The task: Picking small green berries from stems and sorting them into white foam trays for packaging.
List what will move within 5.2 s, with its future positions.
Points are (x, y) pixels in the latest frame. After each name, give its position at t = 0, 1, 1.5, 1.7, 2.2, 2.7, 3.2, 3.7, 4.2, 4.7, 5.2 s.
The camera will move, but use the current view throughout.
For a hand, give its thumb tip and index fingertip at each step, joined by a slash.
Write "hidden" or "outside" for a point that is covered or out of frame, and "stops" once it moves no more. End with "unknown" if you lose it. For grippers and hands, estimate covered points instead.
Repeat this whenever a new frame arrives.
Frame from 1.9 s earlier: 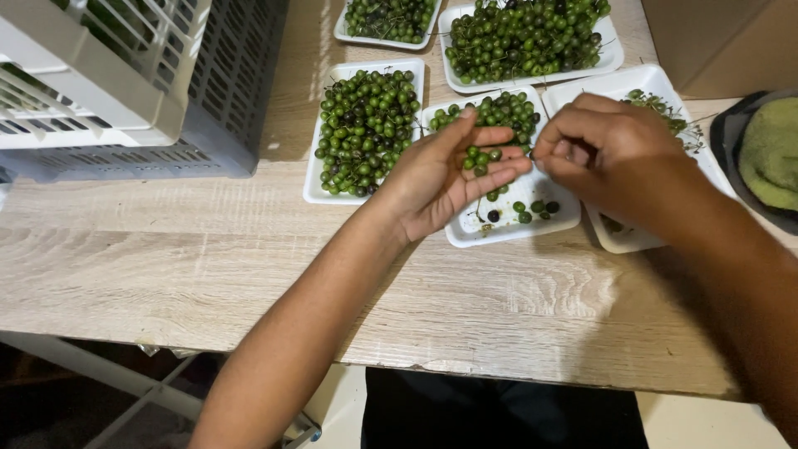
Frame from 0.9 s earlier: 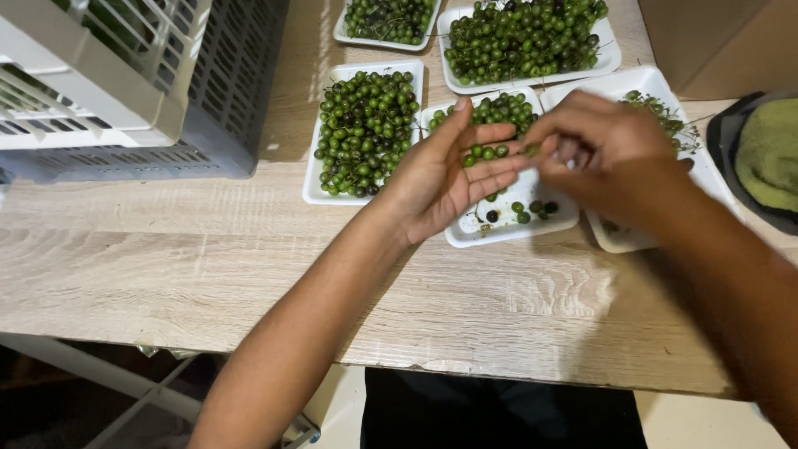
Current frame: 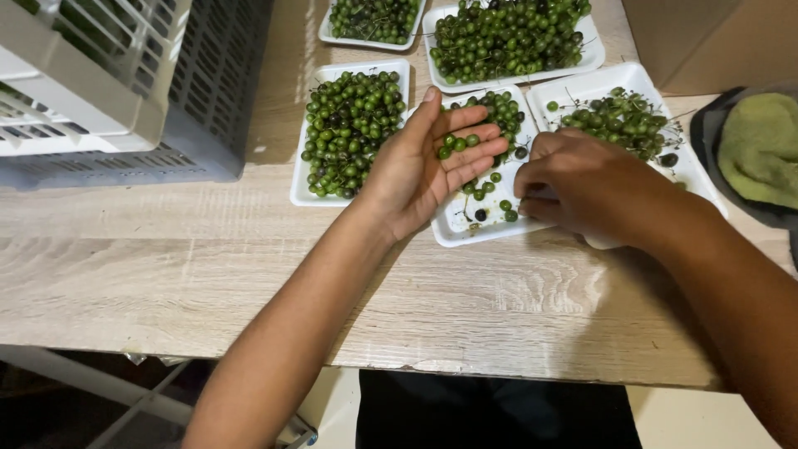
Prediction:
handful of green berries: (456, 145) (463, 151) (476, 168) (458, 155) (458, 155) (458, 156) (471, 168) (475, 168) (455, 147) stops
left hand: (434, 91)/(489, 113) (442, 92)/(500, 121) (460, 108)/(512, 139) (446, 101)/(490, 124) (446, 102)/(488, 121) (447, 102)/(490, 122) (472, 119)/(508, 142) (480, 133)/(507, 146) (457, 116)/(482, 116) stops
right hand: (526, 218)/(533, 212) (518, 183)/(505, 175) (521, 149)/(507, 131) (518, 180)/(521, 192) (520, 202)/(524, 214) (522, 215)/(526, 216) (522, 156)/(511, 163) (519, 160)/(519, 164) (494, 223)/(476, 213) (591, 119)/(586, 108) (600, 132)/(591, 131)

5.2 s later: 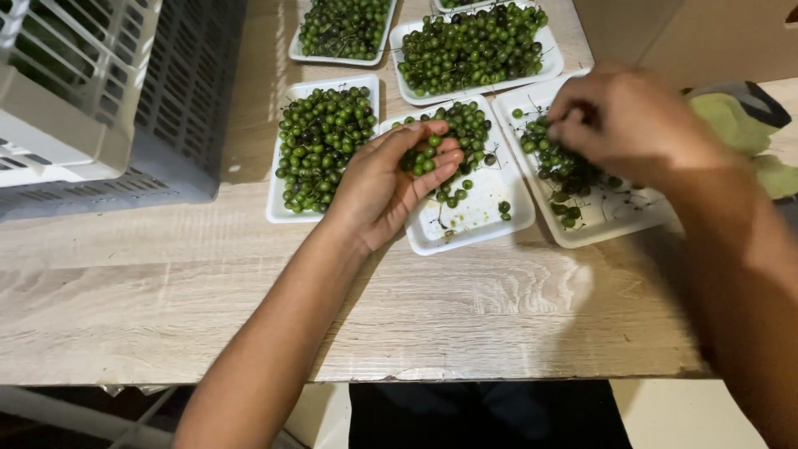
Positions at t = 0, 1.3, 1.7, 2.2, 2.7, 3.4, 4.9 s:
handful of green berries: (421, 156) (419, 153) (417, 154) (417, 155) (414, 152) (412, 151) (442, 177)
left hand: (418, 128)/(445, 126) (415, 124)/(442, 123) (416, 124)/(442, 123) (418, 124)/(441, 124) (408, 120)/(436, 120) (405, 115)/(434, 118) (431, 125)/(470, 144)
right hand: (558, 137)/(550, 136) (508, 171)/(484, 160) (510, 173)/(485, 166) (491, 214)/(493, 209) (470, 204)/(462, 201) (461, 211)/(447, 210) (464, 187)/(447, 165)

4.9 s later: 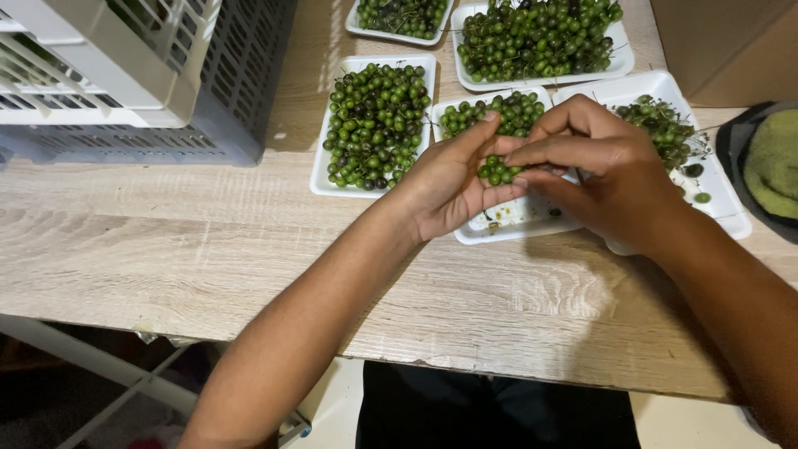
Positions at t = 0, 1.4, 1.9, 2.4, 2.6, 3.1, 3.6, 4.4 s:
handful of green berries: (499, 170) (472, 130) (469, 130) (468, 131) (468, 132) (468, 132) (470, 133) (502, 177)
left hand: (498, 114)/(531, 138) (457, 89)/(500, 104) (455, 87)/(495, 102) (453, 88)/(495, 103) (454, 89)/(494, 103) (455, 89)/(495, 104) (456, 89)/(497, 106) (503, 123)/(528, 149)
right hand: (525, 181)/(510, 156) (572, 156)/(539, 124) (568, 157)/(550, 153) (544, 203)/(546, 195) (553, 183)/(553, 186) (533, 185)/(517, 181) (506, 216)/(506, 216) (533, 177)/(515, 166)

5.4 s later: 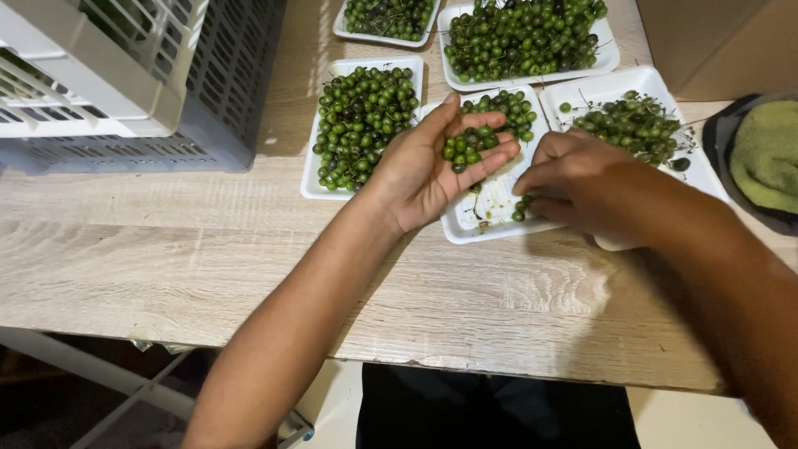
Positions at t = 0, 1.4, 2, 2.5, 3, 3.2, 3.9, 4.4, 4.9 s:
handful of green berries: (469, 146) (468, 146) (468, 147) (468, 147) (468, 148) (469, 148) (468, 148) (483, 163) (498, 178)
left hand: (455, 98)/(496, 118) (456, 97)/(500, 120) (456, 98)/(499, 122) (455, 98)/(499, 122) (455, 100)/(500, 123) (456, 98)/(500, 123) (457, 97)/(500, 123) (477, 110)/(515, 141) (495, 128)/(532, 154)
right hand: (532, 208)/(521, 202) (554, 168)/(534, 167) (553, 201)/(557, 202) (554, 198)/(560, 201) (542, 213)/(553, 226) (544, 214)/(549, 217) (514, 222)/(524, 229) (551, 173)/(544, 170) (554, 148)/(520, 133)

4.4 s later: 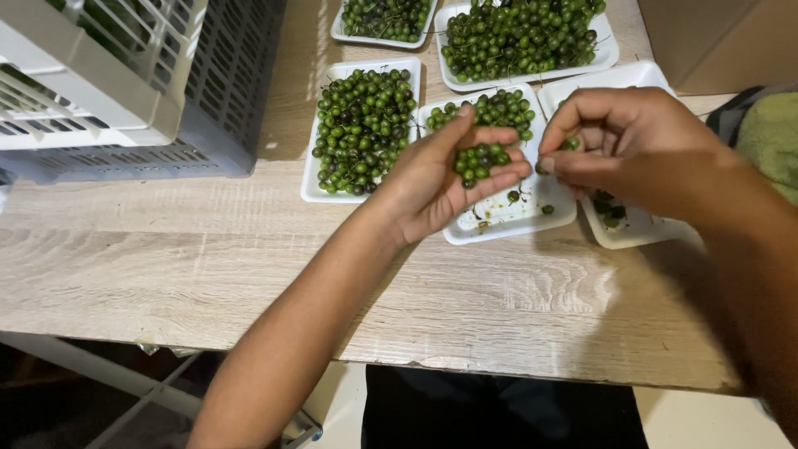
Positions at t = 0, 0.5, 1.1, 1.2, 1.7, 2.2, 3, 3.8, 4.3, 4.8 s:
handful of green berries: (480, 162) (496, 178) (467, 158) (467, 158) (480, 163) (473, 164) (391, 59) hidden hidden hidden
left hand: (473, 110)/(512, 140) (492, 127)/(530, 152) (486, 133)/(493, 122) (487, 133)/(494, 125) (497, 144)/(507, 133) (492, 143)/(500, 134) (401, 16)/(403, 8) outside (554, 7)/(563, 1) (553, 1)/outside
right hand: (548, 171)/(541, 168) (550, 147)/(516, 131) (529, 209)/(529, 209) (531, 198)/(533, 205) (539, 157)/(521, 146) (610, 120)/(606, 119) (651, 82)/(627, 70) (652, 78)/(642, 86) (660, 69)/(649, 78) (659, 67)/(652, 78)

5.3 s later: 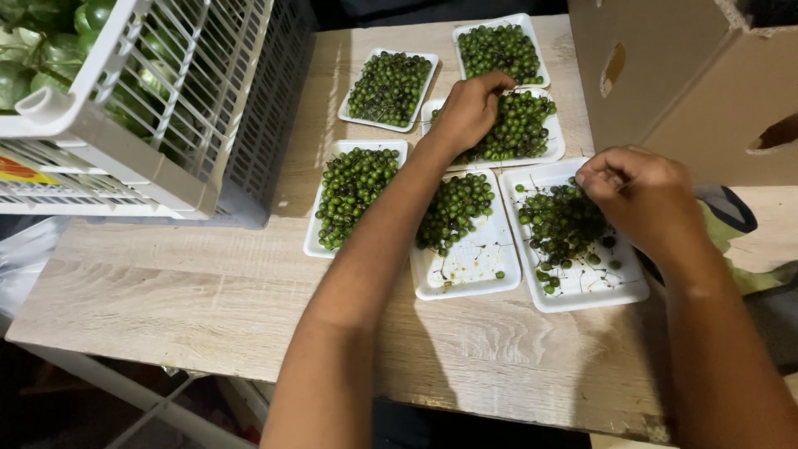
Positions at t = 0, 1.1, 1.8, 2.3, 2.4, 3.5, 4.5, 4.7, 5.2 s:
left hand: (490, 94)/(517, 84) (446, 168)/(451, 158) (485, 224)/(482, 221) (482, 219)/(505, 206) (482, 219)/(502, 202) (417, 172)/(427, 149) stops
right hand: (586, 182)/(579, 189) (535, 207)/(508, 203) (492, 230)/(489, 222) (527, 211)/(519, 204) (543, 207)/(535, 203) (557, 225)/(550, 229) (474, 253)/(473, 257) (515, 222)/(516, 222) (524, 209)/(490, 173)

